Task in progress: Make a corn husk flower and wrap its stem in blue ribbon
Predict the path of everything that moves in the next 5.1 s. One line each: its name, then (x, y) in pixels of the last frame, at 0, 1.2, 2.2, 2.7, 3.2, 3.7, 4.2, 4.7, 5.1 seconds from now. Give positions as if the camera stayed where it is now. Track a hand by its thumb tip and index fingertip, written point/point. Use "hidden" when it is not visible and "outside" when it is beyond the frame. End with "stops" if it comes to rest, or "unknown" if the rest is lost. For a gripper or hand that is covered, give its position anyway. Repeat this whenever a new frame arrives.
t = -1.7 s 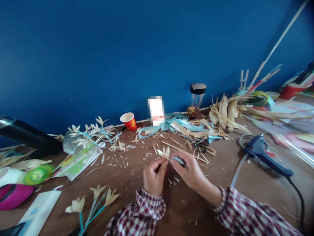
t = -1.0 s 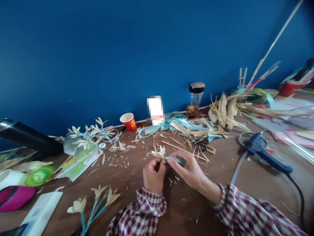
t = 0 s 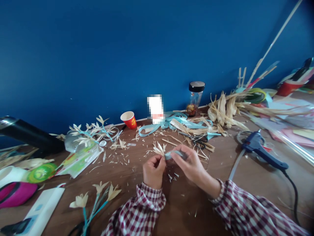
corn husk flower: (161, 151) (157, 147) (167, 150) (167, 149) (169, 150) (167, 156) stops
short light blue ribbon strip: (175, 154) (176, 155) (172, 146) stops
left hand: (166, 156)/(167, 161) (161, 153)/(162, 149) (170, 158)/(171, 162) (170, 158)/(172, 165) (166, 160)/(158, 148) (163, 158)/(164, 158) stops
right hand: (172, 154)/(172, 156) (171, 155)/(168, 151) (171, 154)/(169, 159) (170, 157)/(171, 160) (174, 153)/(171, 154) (171, 157)/(169, 162) (171, 157)/(167, 158) stops

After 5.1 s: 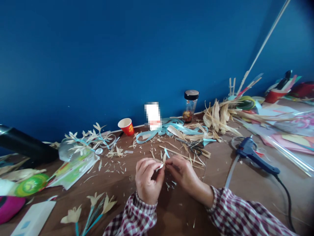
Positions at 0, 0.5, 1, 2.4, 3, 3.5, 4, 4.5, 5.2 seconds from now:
left hand: (162, 166)/(163, 165) (162, 167)/(164, 165) (162, 168)/(164, 164) (161, 166)/(162, 164) (161, 166)/(162, 165) (161, 166)/(162, 165) (160, 166)/(162, 165) (160, 166)/(162, 164) (168, 170)/(168, 164)

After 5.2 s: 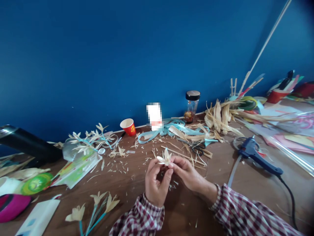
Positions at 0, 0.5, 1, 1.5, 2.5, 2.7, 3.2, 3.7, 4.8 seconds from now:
corn husk flower: (165, 159) (162, 163) (146, 154) (150, 153) (153, 154) stops
short light blue ribbon strip: (167, 154) (168, 154) (171, 160) (164, 153) (163, 167) (164, 167) (163, 167) (170, 161) (168, 160)
left hand: (170, 170)/(169, 164) (169, 167)/(168, 165) (152, 157)/(153, 158) (158, 159)/(155, 156) (160, 160)/(158, 159) (158, 159)/(158, 159) (158, 159)/(158, 159) (156, 159)/(157, 159) (158, 160)/(154, 160)
right hand: (170, 164)/(169, 165) (168, 165)/(166, 171) (180, 148)/(178, 149) (172, 158)/(171, 160) (167, 165)/(168, 164) (168, 165)/(167, 164) (168, 167)/(167, 169) (172, 160)/(168, 153) (217, 161)/(209, 153)

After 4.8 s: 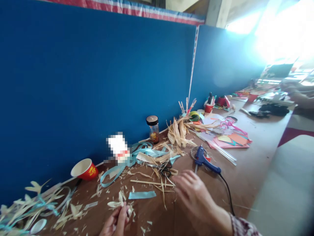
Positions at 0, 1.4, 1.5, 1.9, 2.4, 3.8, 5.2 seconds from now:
blue hot glue gun: (203, 159) (182, 170) (173, 181) (153, 209) (154, 204) (150, 206) (150, 206)
right hand: (178, 186)/(172, 180) (187, 179)/(182, 186) (175, 193)/(178, 207) (151, 226)/(156, 230) (152, 222)/(153, 218) (149, 224)/(144, 214) (148, 220)/(147, 218)

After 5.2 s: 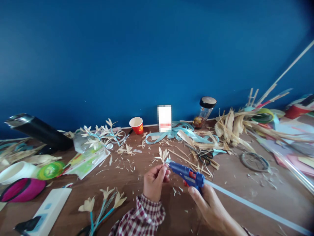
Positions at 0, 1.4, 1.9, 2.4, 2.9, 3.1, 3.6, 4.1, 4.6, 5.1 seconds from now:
right hand: (189, 186)/(184, 183) (194, 186)/(190, 194) (192, 189)/(191, 194) (192, 186)/(188, 190) (190, 185)/(187, 189) (191, 183)/(189, 190) (191, 184)/(187, 187) (192, 183)/(189, 188) (191, 183)/(187, 186) (190, 183)/(184, 180)

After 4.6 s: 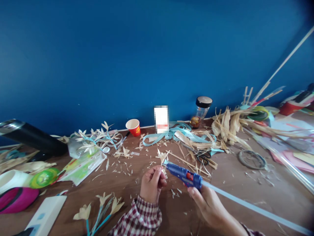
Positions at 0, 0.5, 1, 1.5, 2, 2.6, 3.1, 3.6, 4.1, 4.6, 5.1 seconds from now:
right hand: (189, 185)/(186, 188) (187, 185)/(182, 182) (187, 185)/(182, 181) (189, 186)/(183, 182) (189, 184)/(184, 184) (188, 184)/(184, 185) (188, 184)/(184, 185) (188, 185)/(185, 187) (188, 185)/(184, 186) (186, 186)/(181, 182) (188, 185)/(184, 186)

